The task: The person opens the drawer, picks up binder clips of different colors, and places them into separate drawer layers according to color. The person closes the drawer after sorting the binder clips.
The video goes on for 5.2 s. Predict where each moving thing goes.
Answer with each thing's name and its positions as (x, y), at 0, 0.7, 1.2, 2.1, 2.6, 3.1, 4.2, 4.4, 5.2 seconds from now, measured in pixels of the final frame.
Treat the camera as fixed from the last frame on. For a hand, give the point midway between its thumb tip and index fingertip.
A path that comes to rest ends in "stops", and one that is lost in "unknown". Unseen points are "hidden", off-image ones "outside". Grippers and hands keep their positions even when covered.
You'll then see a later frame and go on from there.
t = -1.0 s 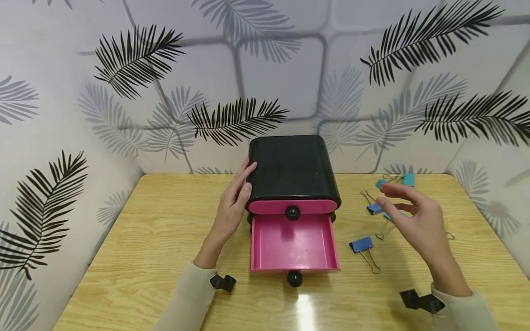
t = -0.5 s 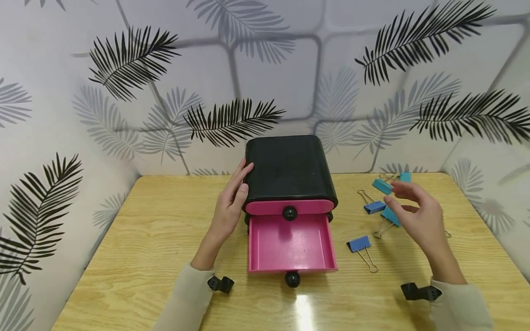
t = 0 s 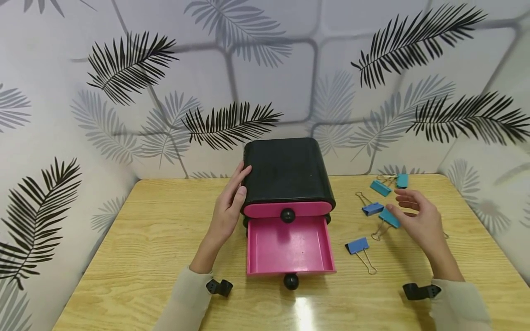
teal binder clip: (390, 218) (391, 216) (391, 216) (392, 217) (394, 217) (402, 217) (404, 216) (404, 219) (396, 217)
right hand: (382, 195) (378, 206) (379, 210) (379, 212) (381, 212) (385, 210) (387, 203) (386, 203) (380, 203)

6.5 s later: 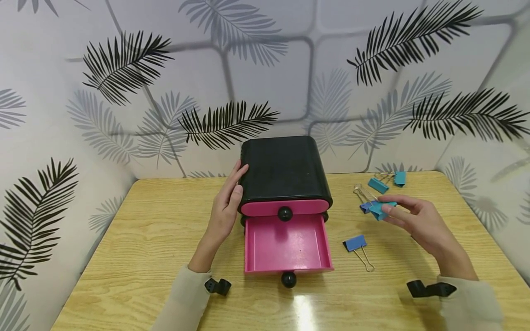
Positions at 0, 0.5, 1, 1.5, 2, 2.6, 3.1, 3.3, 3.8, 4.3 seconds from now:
teal binder clip: (381, 210) (383, 205) (380, 203) (375, 204) (373, 206) (371, 209) (366, 216) (362, 220) (354, 231) (349, 243)
right hand: (373, 200) (374, 198) (374, 198) (371, 200) (370, 203) (369, 208) (364, 217) (360, 222) (353, 231) (349, 242)

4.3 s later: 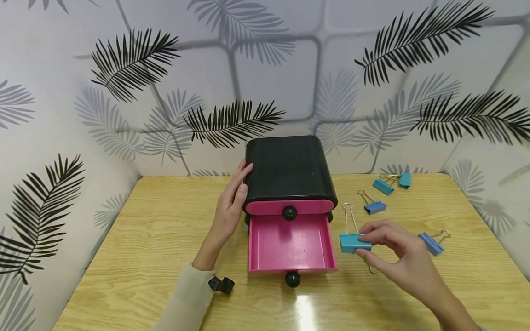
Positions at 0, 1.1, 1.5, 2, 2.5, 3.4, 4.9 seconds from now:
teal binder clip: (354, 244) (337, 255) (328, 255) (317, 256) (306, 256) (283, 256) (267, 259)
right hand: (354, 243) (337, 252) (329, 250) (318, 251) (308, 249) (288, 251) (274, 253)

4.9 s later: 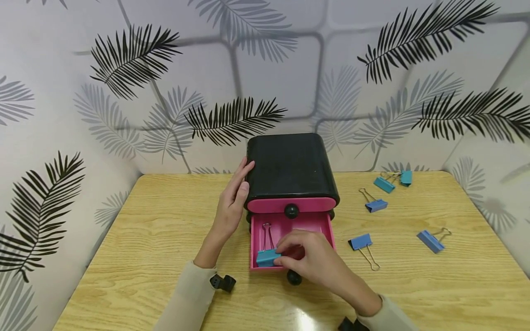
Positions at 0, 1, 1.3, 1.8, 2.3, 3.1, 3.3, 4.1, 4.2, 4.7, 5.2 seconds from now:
right hand: (275, 251) (275, 251) (276, 250) (279, 246) (290, 236) (317, 214) (324, 210) (347, 194) (350, 192) (363, 185) (371, 177)

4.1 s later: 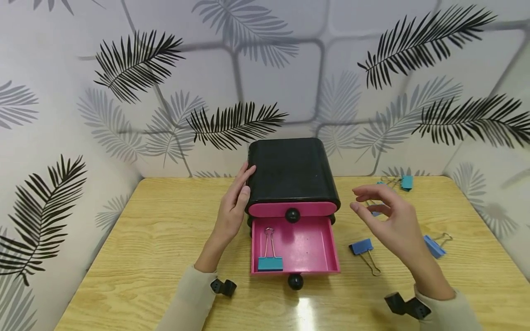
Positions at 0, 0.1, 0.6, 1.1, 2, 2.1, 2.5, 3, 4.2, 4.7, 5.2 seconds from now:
teal binder clip: (407, 183) (407, 183) (407, 183) (407, 183) (407, 183) (407, 183) (407, 183) (407, 183) (399, 180) (393, 181) (392, 181)
right hand: (348, 197) (351, 195) (364, 188) (372, 181) (380, 175) (381, 175) (382, 176) (380, 183) (377, 189) stops

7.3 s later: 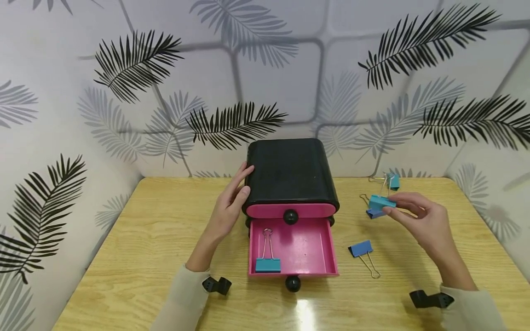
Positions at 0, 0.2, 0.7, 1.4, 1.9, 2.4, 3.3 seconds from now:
teal binder clip: (382, 203) (379, 204) (378, 203) (370, 208) (362, 212) (362, 219) (353, 240)
right hand: (379, 201) (378, 202) (376, 202) (370, 206) (362, 212) (363, 219) (354, 238)

